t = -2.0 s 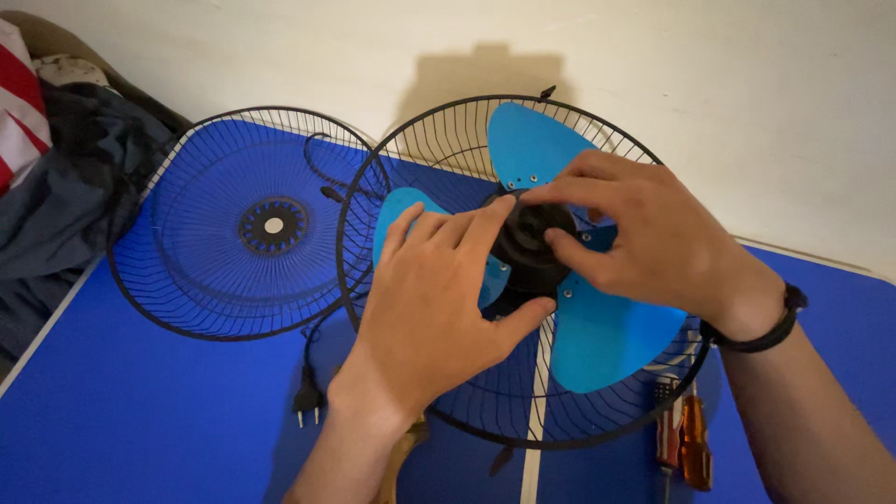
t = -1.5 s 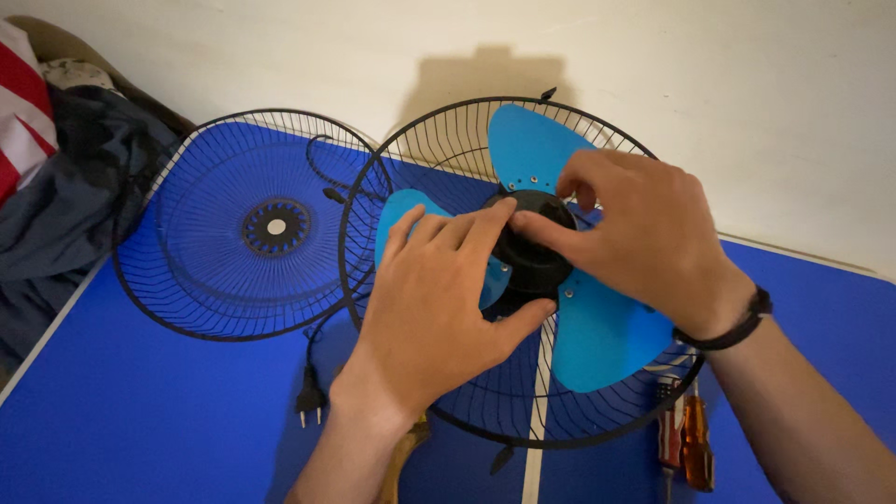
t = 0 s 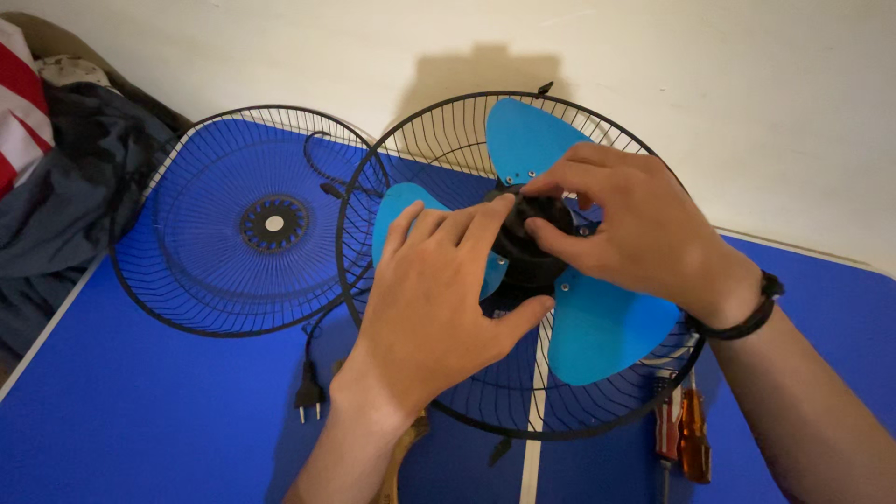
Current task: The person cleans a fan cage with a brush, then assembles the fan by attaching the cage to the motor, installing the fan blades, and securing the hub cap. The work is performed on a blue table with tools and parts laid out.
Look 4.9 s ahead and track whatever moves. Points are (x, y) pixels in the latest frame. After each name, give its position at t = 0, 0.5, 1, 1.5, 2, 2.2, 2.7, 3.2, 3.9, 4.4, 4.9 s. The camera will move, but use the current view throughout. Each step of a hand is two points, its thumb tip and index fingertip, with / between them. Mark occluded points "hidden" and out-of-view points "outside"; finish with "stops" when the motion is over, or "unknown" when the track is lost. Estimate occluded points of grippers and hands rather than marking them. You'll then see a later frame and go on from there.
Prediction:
left hand: (544, 306)/(501, 201) (543, 307)/(503, 202) (545, 306)/(503, 197) (547, 309)/(503, 196) (546, 308)/(504, 200) (545, 307)/(506, 206) (545, 308)/(507, 205) (541, 307)/(507, 211) (546, 304)/(503, 209) (539, 302)/(501, 214) (528, 293)/(504, 211)
right hand: (534, 226)/(530, 197) (515, 218)/(560, 204) (542, 229)/(528, 189) (518, 213)/(571, 214) (542, 229)/(532, 195) (529, 222)/(554, 202) (553, 205)/(564, 184) (529, 224)/(531, 189) (555, 227)/(524, 197) (542, 239)/(518, 189) (542, 232)/(521, 197)

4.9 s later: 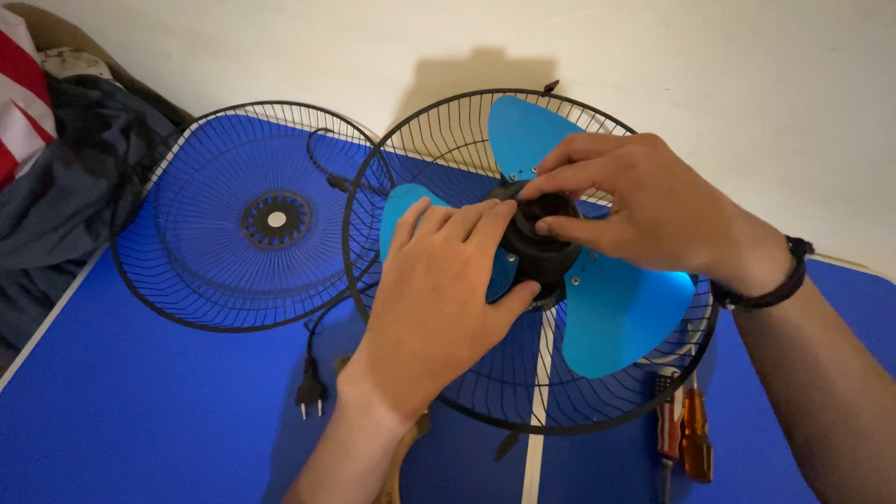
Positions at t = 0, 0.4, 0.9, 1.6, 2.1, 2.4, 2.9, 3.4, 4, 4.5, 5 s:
left hand: (532, 288)/(509, 206) (531, 287)/(507, 199) (533, 287)/(504, 188) (530, 288)/(502, 190) (535, 296)/(504, 174) (534, 298)/(502, 179) (532, 300)/(503, 185) (533, 300)/(503, 189) (536, 300)/(503, 194) (535, 305)/(499, 191) (531, 304)/(495, 192)
right hand: (546, 228)/(525, 193) (547, 227)/(537, 178) (525, 228)/(557, 196) (530, 236)/(526, 185) (521, 227)/(526, 176) (538, 227)/(532, 186) (526, 222)/(551, 201) (546, 235)/(521, 189) (548, 238)/(523, 204) (508, 202)/(575, 207) (511, 213)/(565, 206)

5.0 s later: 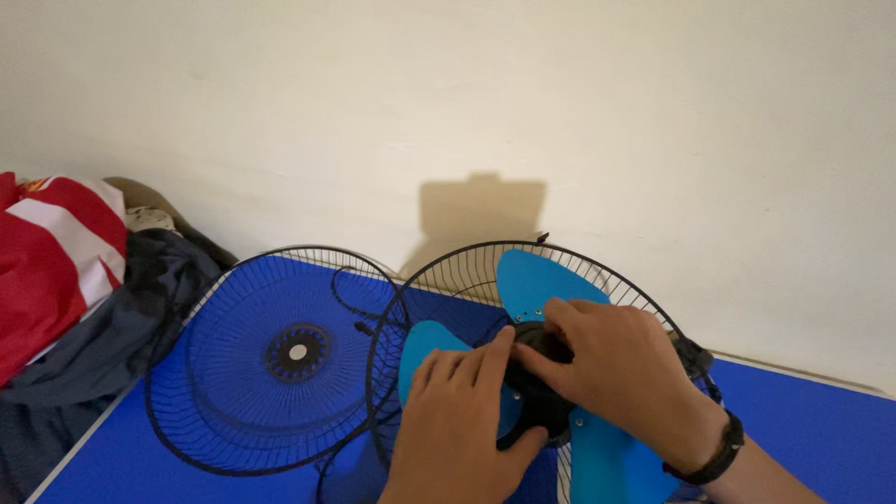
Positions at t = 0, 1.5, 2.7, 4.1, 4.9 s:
right hand: (517, 351)/(565, 344) (555, 366)/(537, 331) (560, 374)/(535, 345) (534, 364)/(580, 356) (540, 367)/(573, 352)

